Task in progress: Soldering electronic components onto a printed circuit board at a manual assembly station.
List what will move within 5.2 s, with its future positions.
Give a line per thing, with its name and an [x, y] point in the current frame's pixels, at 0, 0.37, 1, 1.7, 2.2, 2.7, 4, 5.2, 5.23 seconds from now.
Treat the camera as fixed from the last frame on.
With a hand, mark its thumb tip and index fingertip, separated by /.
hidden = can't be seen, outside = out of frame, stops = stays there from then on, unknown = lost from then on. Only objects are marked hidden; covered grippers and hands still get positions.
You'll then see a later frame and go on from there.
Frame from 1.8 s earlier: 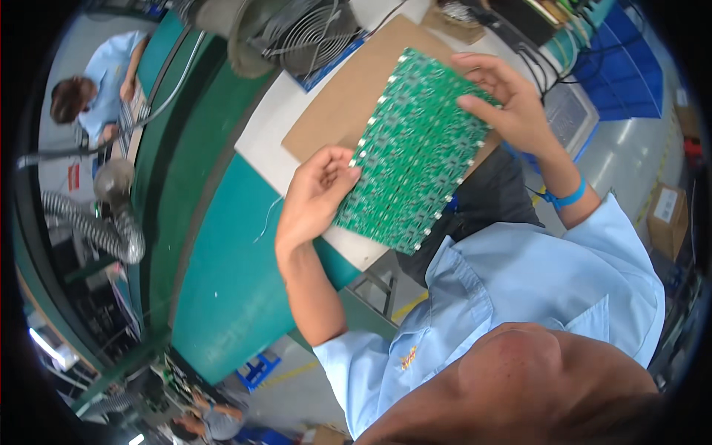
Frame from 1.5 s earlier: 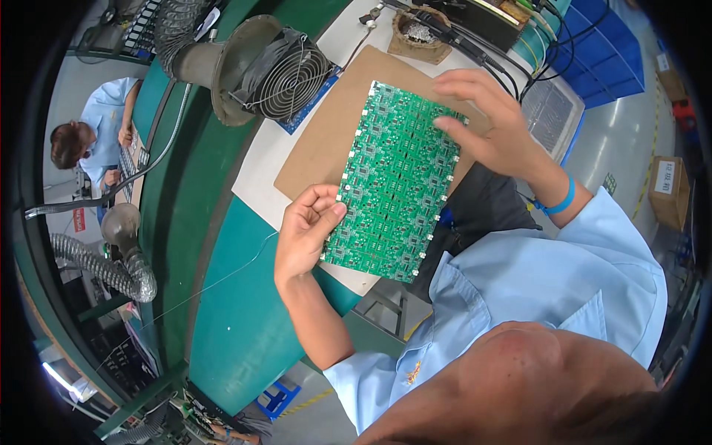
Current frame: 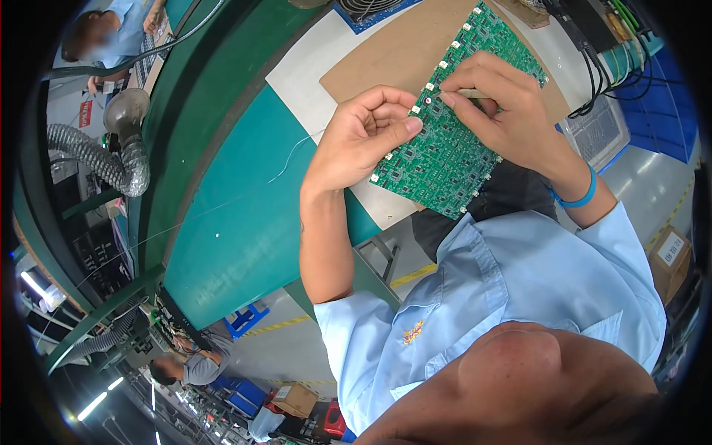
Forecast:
green circuit board panel: hidden [459, 121] [465, 110] [466, 106] [463, 106] [463, 107] [456, 106] [470, 105] [469, 106]
thin pale yellow strip: [472, 93] [468, 95] [493, 112] [620, 77] [617, 98] [619, 97] outside [592, 5] [592, 5]
right hand: [461, 100]/[457, 96] [457, 100]/[453, 96] [482, 113]/[486, 109] [608, 61]/[611, 62] [605, 89]/[607, 88] [605, 90]/[614, 89] [597, 4]/outside [533, 79]/[534, 52] [533, 79]/[535, 50]

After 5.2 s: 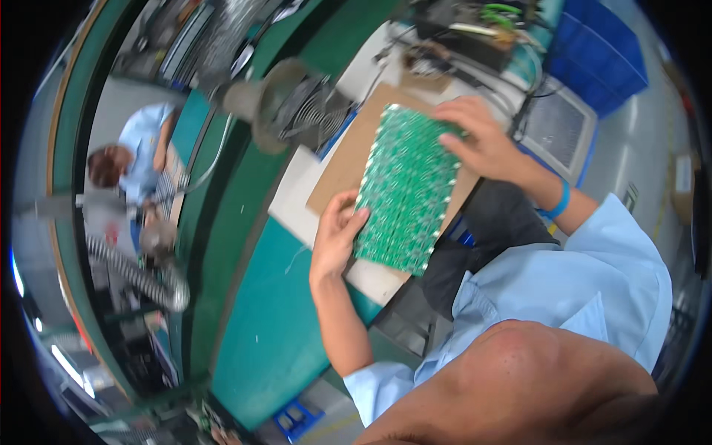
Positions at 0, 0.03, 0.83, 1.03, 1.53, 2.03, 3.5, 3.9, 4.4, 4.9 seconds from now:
green circuit board panel: [409, 187] [409, 188] [407, 181] [409, 171] [403, 171] [404, 171] [402, 171] [400, 172] stops
left hand: [364, 211]/[358, 193] [362, 209]/[355, 192] [337, 209]/[344, 186] [323, 203]/[333, 184] [316, 200]/[327, 188] [317, 199]/[328, 187] [314, 199]/[325, 187] [311, 198]/[324, 186] [307, 198]/[320, 184] [302, 198]/[318, 183]
right hand: [449, 139]/[438, 117] [448, 139]/[438, 115] [470, 121]/[450, 123] [477, 120]/[457, 121] [471, 125]/[453, 125] [471, 128]/[453, 128] [467, 132]/[448, 133] [464, 146]/[447, 136] [461, 149]/[444, 137] [458, 151]/[444, 140]

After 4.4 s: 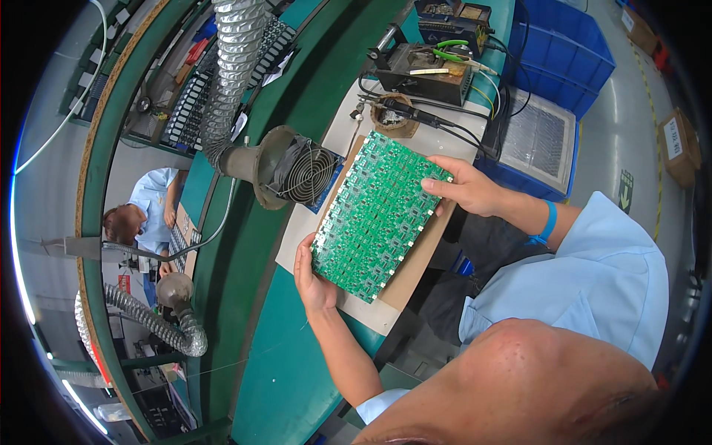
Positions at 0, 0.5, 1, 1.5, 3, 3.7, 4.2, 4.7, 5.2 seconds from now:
green circuit board panel: [377, 215] [375, 216] [372, 216] [373, 217] [376, 210] [370, 223] [359, 236] [277, 277] [249, 276]
left hand: [304, 247]/[315, 234] [300, 248]/[313, 234] [292, 247]/[308, 232] [296, 248]/[308, 232] [332, 245]/[334, 229] [302, 251]/[312, 229] [287, 261]/[299, 240] [247, 327]/[252, 309] [235, 326]/[239, 310]
right hand: [426, 185]/[412, 177] [425, 188]/[412, 180] [425, 201]/[412, 190] [426, 208]/[414, 196] [437, 179]/[418, 170] [441, 213]/[420, 203] [435, 217]/[412, 209] [414, 218]/[394, 209] [406, 211]/[393, 201]

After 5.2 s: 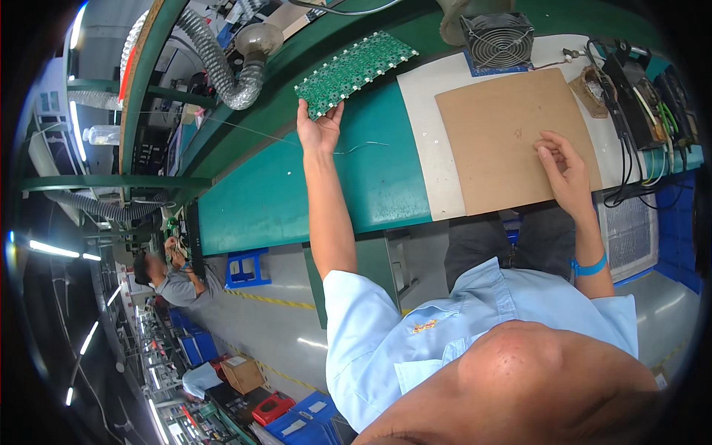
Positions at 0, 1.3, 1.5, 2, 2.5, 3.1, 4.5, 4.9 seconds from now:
green circuit board panel: [354, 70] [415, 23] stops
left hand: [300, 101]/[316, 91] [453, 88]/[458, 83] [456, 85]/[458, 81] [453, 81]/[451, 83] [414, 77]/[414, 77] [372, 59]/[366, 59] [397, 76]/[391, 68] [395, 76]/[390, 69]

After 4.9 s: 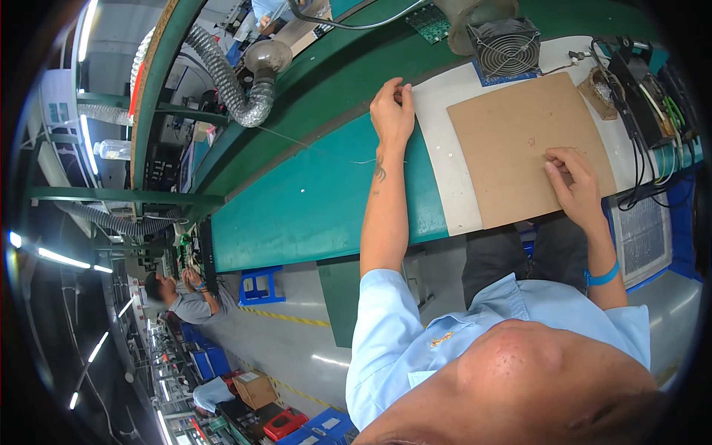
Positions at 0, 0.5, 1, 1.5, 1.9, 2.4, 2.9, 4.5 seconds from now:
black and white circuit board panel: hidden hidden hidden [345, 57] [340, 61] [346, 92] [310, 102] [220, 116]
left hand: [406, 90]/[400, 83] [404, 89]/[399, 84] [352, 85]/[365, 83] [332, 77]/[347, 76] [332, 73]/[336, 72] [323, 124]/[326, 120] [274, 136]/[286, 120] [237, 137]/[248, 99]

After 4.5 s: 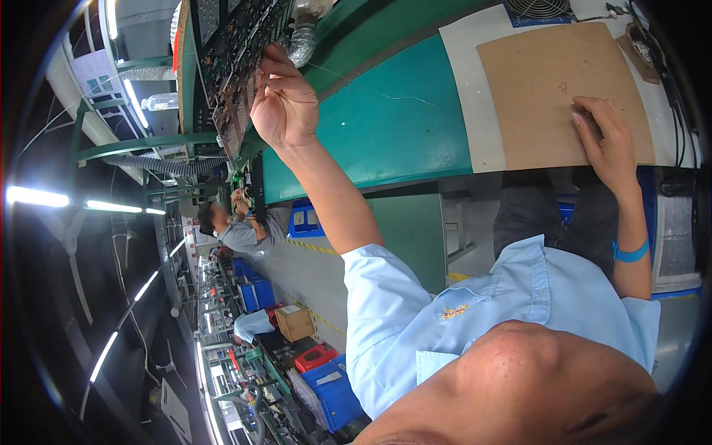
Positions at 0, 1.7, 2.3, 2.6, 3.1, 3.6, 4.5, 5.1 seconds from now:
black and white circuit board panel: [243, 61] [483, 113] [493, 117] [493, 118] [494, 118] [478, 125] [459, 119] [469, 117]
left hand: [263, 76]/[270, 45] [430, 137]/[427, 124] [444, 136]/[446, 122] [446, 135]/[449, 122] [445, 137]/[446, 124] [432, 146]/[430, 133] [415, 146]/[411, 135] [426, 140]/[422, 129]
right hand: [582, 119]/[580, 103] [587, 118]/[584, 104] [584, 116]/[582, 102] [582, 116]/[579, 102] [586, 118]/[584, 103] [614, 157]/[612, 125] [614, 152]/[615, 134] [620, 145]/[615, 134]

